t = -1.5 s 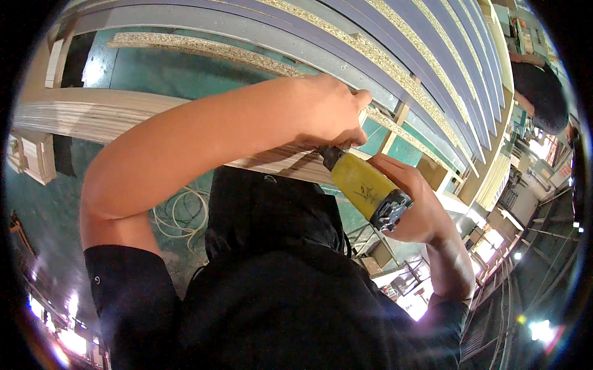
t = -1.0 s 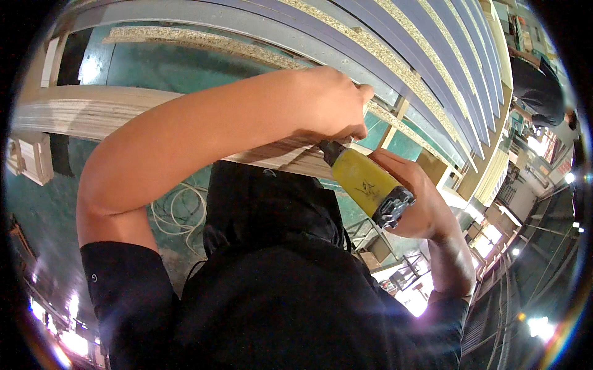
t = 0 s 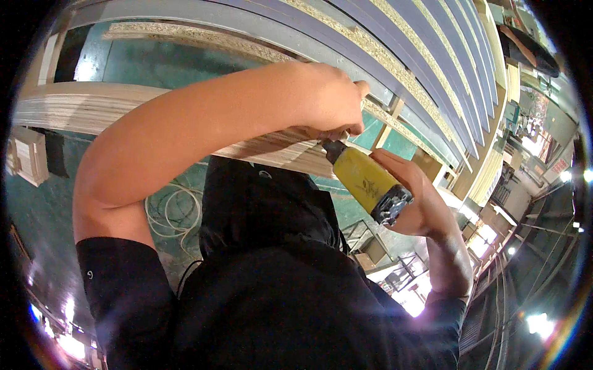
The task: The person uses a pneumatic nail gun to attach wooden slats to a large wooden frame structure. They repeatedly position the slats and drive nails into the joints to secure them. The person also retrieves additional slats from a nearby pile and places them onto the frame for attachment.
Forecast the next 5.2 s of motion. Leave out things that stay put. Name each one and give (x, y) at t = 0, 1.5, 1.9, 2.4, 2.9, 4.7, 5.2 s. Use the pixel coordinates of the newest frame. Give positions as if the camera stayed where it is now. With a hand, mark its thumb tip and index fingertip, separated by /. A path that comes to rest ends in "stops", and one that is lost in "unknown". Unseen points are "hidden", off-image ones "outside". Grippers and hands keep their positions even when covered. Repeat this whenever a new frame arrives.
yellow pneumatic nail gun: (367, 181) (421, 229) (442, 219) (439, 203) (440, 202) (277, 288) (278, 301)
left hand: (346, 129)/(344, 106) (354, 128)/(395, 111) (425, 155)/(439, 165) (424, 167)/(437, 170) (426, 164)/(437, 168) (422, 113)/(434, 105) (407, 160)/(419, 151)
right hand: (371, 210)/(363, 163) (420, 247)/(420, 227) (443, 228)/(442, 213) (441, 214)/(440, 196) (443, 213)/(440, 195) (276, 281)/(272, 284) (277, 289)/(275, 291)

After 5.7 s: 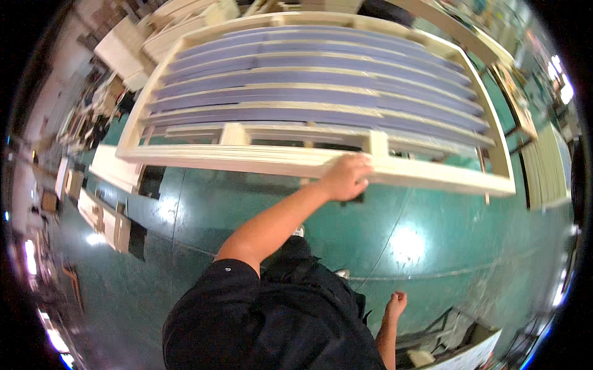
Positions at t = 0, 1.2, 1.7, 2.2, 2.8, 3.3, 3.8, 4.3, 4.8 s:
left hand: (363, 184)/(368, 170) (233, 151)/(230, 130) (233, 148)/(231, 129) (233, 145)/(232, 127) (232, 144)/(231, 127) (221, 130)/(220, 126) (249, 133)/(248, 122) (258, 137)/(258, 128) (258, 135)/(262, 130)
right hand: (393, 296)/(393, 295) (379, 159)/(383, 141) (385, 153)/(385, 138) (392, 152)/(386, 138) (399, 157)/(393, 145) (390, 153)/(390, 134) (371, 146)/(374, 134) (377, 146)/(377, 135) (380, 144)/(380, 135)

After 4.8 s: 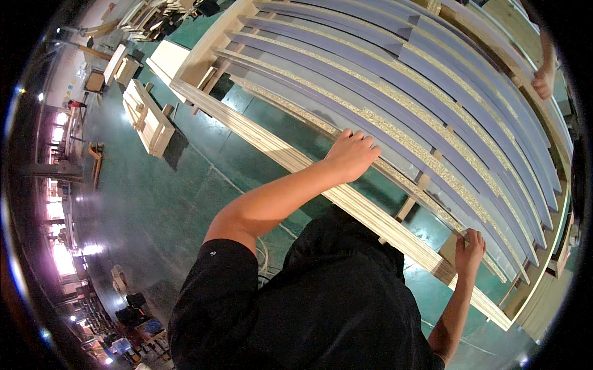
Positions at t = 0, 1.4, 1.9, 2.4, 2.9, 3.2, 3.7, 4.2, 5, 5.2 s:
yellow pneumatic nail gun: hidden hidden hidden hidden outside outside (271, 368) (308, 346) (405, 231) (379, 166)
short particleboard slat: (410, 186) (416, 193) (421, 193) (419, 192) (433, 162) (429, 169) (419, 184) (419, 184) (405, 185) (392, 178)
left hand: (362, 158)/(369, 154) (351, 147)/(359, 137) (355, 153)/(363, 141) (357, 151)/(364, 142) (349, 122)/(361, 109) (360, 97)/(372, 82) (344, 174)/(355, 159) (342, 213)/(349, 204) (335, 142)/(346, 138) (328, 142)/(339, 140)
right hand: (461, 239)/(468, 231) (449, 225)/(460, 219) (450, 228)/(460, 224) (449, 231)/(466, 222) (344, 298)/(345, 297) (285, 351)/(283, 355) (276, 360)/(268, 356) (312, 342)/(310, 344) (384, 260)/(393, 229) (371, 204)/(379, 184)

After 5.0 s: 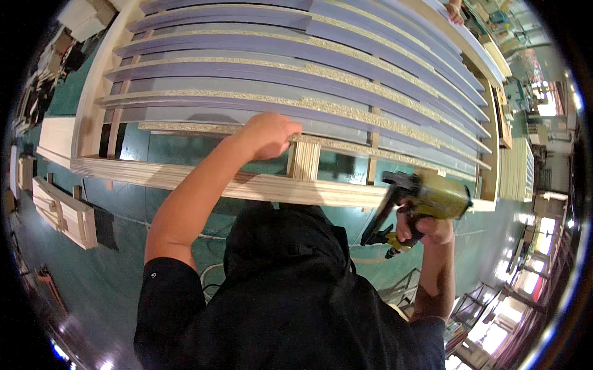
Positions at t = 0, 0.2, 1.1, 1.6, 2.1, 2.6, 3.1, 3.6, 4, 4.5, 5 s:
yellow pneumatic nail gun: (428, 200) (375, 155) (329, 148) (331, 149) (327, 146) (324, 146) (328, 144) (337, 146) (342, 148) (350, 155) (438, 193)
short particleboard slat: (361, 150) (349, 149) (351, 150) (342, 147) (337, 146) (338, 147) (340, 145) (342, 146) (342, 146) (351, 148) (372, 156)
left hand: (285, 143)/(294, 133) (279, 146)/(289, 139) (284, 149)/(296, 144) (282, 147)/(292, 141) (284, 148)/(295, 141) (286, 150)/(294, 142) (291, 154)/(296, 139) (290, 158)/(294, 140) (291, 158)/(294, 140) (289, 158)/(292, 141) (293, 151)/(290, 142)
right hand: (419, 229)/(402, 200) (373, 190)/(363, 167) (346, 170)/(330, 148) (345, 175)/(334, 150) (344, 174)/(330, 144) (343, 164)/(330, 146) (346, 172)/(329, 142) (354, 164)/(341, 145) (356, 178)/(340, 143) (363, 181)/(351, 151) (440, 216)/(432, 188)

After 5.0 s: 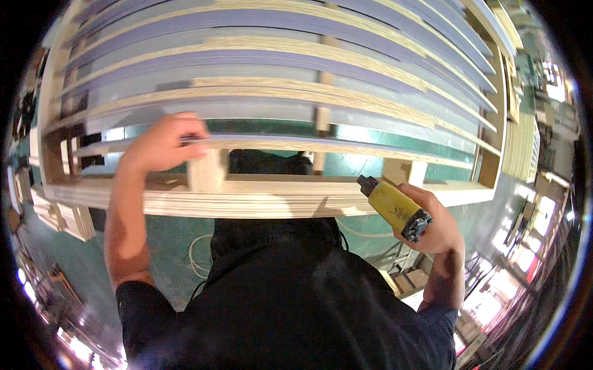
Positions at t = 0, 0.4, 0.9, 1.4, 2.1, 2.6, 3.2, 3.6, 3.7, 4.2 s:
yellow pneumatic nail gun: (396, 208) (440, 196) (441, 174) (437, 178) (441, 176) (441, 177) (447, 201) (440, 176) stops
short particleboard slat: (310, 144) (356, 148) (339, 145) (331, 146) (337, 146) stops
left hand: (199, 153)/(198, 141) (331, 158)/(333, 124) (398, 164)/(390, 154) (398, 165)/(389, 156) (400, 167)/(391, 153) (395, 166)/(389, 153) (397, 160)/(386, 149) (400, 155)/(383, 148) stops
right hand: (397, 237)/(392, 196) (447, 208)/(439, 186) (445, 191)/(437, 167) (445, 190)/(438, 172) (448, 191)/(438, 166) (448, 190)/(440, 166) (444, 220)/(444, 191) (443, 196)/(439, 167) (444, 195)/(438, 165) (448, 192)/(438, 164)

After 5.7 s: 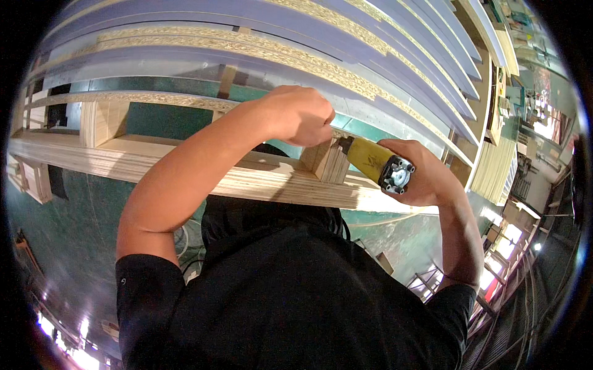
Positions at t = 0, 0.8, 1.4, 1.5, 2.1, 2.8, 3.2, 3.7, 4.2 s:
yellow pneumatic nail gun: (378, 164) (377, 163) (383, 223) (371, 231) (265, 215) (148, 190) (106, 180) (69, 203) (57, 175)
short particleboard slat: (224, 105) (223, 105) (232, 98) (234, 94) (185, 99) stops
left hand: (319, 130)/(309, 127) (320, 130)/(311, 128) (312, 154)/(330, 141) (303, 153)/(313, 140) (85, 204)/(84, 198) unknown
right hand: (385, 186)/(373, 157) (385, 182)/(374, 156) (365, 245)/(362, 221) (355, 251)/(355, 224) (258, 217)/(261, 214) (142, 165)/(148, 167) (98, 173)/(103, 176) (65, 203)/(66, 208) (52, 175)/(59, 172)

